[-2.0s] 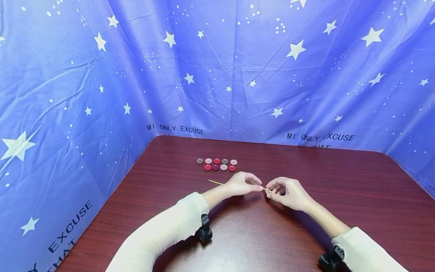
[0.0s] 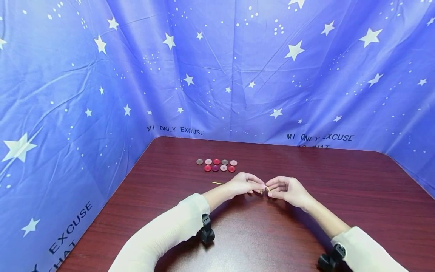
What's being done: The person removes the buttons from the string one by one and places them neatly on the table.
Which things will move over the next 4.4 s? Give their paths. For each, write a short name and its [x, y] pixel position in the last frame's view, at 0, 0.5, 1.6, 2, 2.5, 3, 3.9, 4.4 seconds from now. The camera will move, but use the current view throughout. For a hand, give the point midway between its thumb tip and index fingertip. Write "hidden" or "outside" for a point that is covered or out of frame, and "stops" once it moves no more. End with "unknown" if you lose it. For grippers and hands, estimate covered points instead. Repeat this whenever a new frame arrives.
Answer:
yellow string: [223, 184] [265, 187] [260, 184] [257, 183] [254, 183] [251, 182] stops
pale pink button: [263, 190] [261, 187] [255, 185] [252, 185] [249, 184] [245, 183] [240, 183] [235, 182]
left hand: [269, 188] [266, 187] [261, 184] [258, 184] [254, 183] [250, 182] [243, 181] [239, 180]
right hand: [271, 191] [273, 192] [277, 188] [278, 187] [280, 187] [282, 187] stops

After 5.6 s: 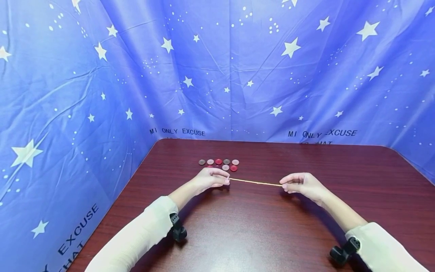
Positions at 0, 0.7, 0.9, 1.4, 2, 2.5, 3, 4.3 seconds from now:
pale pink button: [228, 181] [220, 180] [218, 180] [213, 178] [204, 174] [201, 167] stops
left hand: [232, 179] [224, 179] [221, 178] [216, 177] [207, 172] [203, 166] [202, 167] [200, 167]

